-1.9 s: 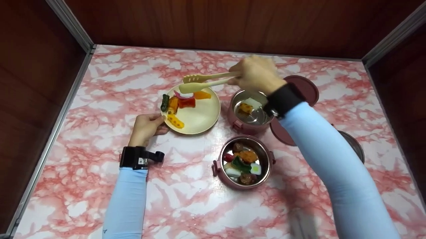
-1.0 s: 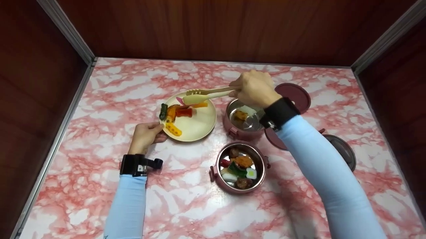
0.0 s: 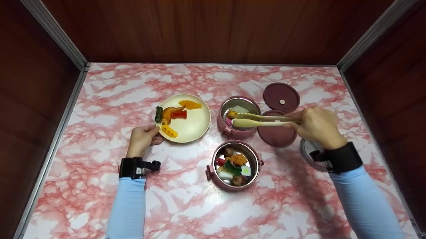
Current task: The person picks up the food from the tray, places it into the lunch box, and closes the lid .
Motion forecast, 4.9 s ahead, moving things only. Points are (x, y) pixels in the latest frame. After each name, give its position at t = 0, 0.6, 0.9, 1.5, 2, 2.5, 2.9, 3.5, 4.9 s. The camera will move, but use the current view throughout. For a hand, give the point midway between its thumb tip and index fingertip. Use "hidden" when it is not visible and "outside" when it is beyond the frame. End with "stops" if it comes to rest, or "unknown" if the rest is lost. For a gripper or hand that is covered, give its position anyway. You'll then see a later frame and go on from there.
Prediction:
cream plastic tongs: (270, 121) (274, 117) (272, 96) (228, 112) (202, 122) (200, 123) (204, 122) (203, 124) (264, 117)
yellow spotted food slice: (169, 131) (169, 131) (169, 131) (169, 131) (169, 131) (166, 130) (169, 130) (171, 131) (227, 119)
right hand: (289, 119) (291, 113) (291, 98) (242, 111) (218, 121) (213, 122) (220, 121) (217, 121) (279, 115)

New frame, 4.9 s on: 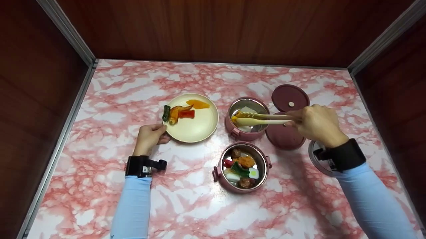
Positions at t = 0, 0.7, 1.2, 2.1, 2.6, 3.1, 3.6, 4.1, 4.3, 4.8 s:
cream plastic tongs: (274, 119) (275, 119) (277, 113) (225, 107) (214, 110) (226, 108) (272, 102) (285, 111) (281, 113) (287, 108)
red pepper piece: (187, 114) (187, 114) (187, 114) (187, 114) (186, 115) (191, 114) (231, 100) (246, 105) (243, 108) (247, 111)
right hand: (289, 118) (290, 116) (292, 112) (241, 106) (229, 108) (243, 106) (288, 103) (301, 112) (298, 114) (301, 110)

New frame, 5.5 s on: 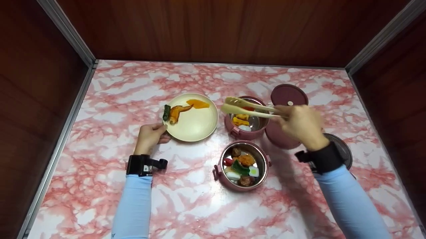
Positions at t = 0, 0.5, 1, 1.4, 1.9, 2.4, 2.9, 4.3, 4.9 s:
cream plastic tongs: (260, 111) (215, 102) (193, 100) (203, 107) (209, 110) (215, 117) (258, 103) (288, 97) (249, 101)
dark green vegetable piece: (167, 113) (167, 113) (167, 113) (177, 122) (188, 124) (185, 125) (220, 105) (254, 118) (253, 121)
toy chicken wing: (176, 112) (176, 112) (176, 112) (189, 114) (192, 112) stops
right hand: (274, 111) (229, 100) (204, 101) (214, 107) (223, 111) (230, 116) (276, 103) (298, 88) (260, 95)

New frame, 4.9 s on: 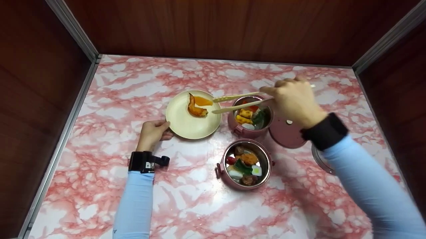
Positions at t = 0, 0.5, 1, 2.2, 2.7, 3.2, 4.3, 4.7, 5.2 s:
cream plastic tongs: (253, 100) (226, 101) (221, 99) (226, 100) (234, 96) (240, 91) (300, 102) (294, 100) (295, 96)
toy chicken wing: (195, 109) (195, 109) (195, 106) (204, 115) (206, 112) (207, 108) (259, 121) stops
right hand: (265, 94) (240, 101) (233, 96) (239, 93) (248, 91) (259, 88) (311, 93) (306, 97) (309, 93)

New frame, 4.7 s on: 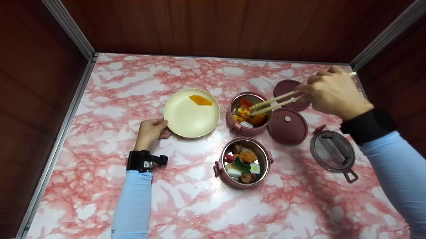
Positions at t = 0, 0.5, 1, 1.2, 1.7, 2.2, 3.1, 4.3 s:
cream plastic tongs: (292, 98) (292, 93) (251, 90) (238, 92) (232, 95) (240, 92) (302, 101) (304, 101)
flat orange food slice: (201, 100) (201, 100) (201, 100) (201, 100) (197, 101) (200, 95) (249, 110) (250, 113)
right hand: (304, 94) (307, 90) (262, 87) (250, 91) (243, 93) (256, 92) (315, 96) (315, 98)

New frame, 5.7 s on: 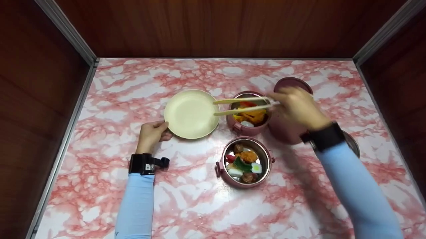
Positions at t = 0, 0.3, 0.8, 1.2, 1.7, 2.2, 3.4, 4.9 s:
cream plastic tongs: (256, 104) (223, 92) (202, 103) stops
round maroon lid with white valve: (287, 128) (287, 128) (287, 128) (287, 128) (287, 128) (287, 128) (307, 124) (263, 168)
left hand: (171, 120) (171, 120) (171, 120) (171, 120) (171, 120) (170, 123) (212, 121) (235, 144)
right hand: (270, 99) (234, 89) (218, 96) (219, 83) (296, 78) (310, 123) (309, 121) (260, 137)

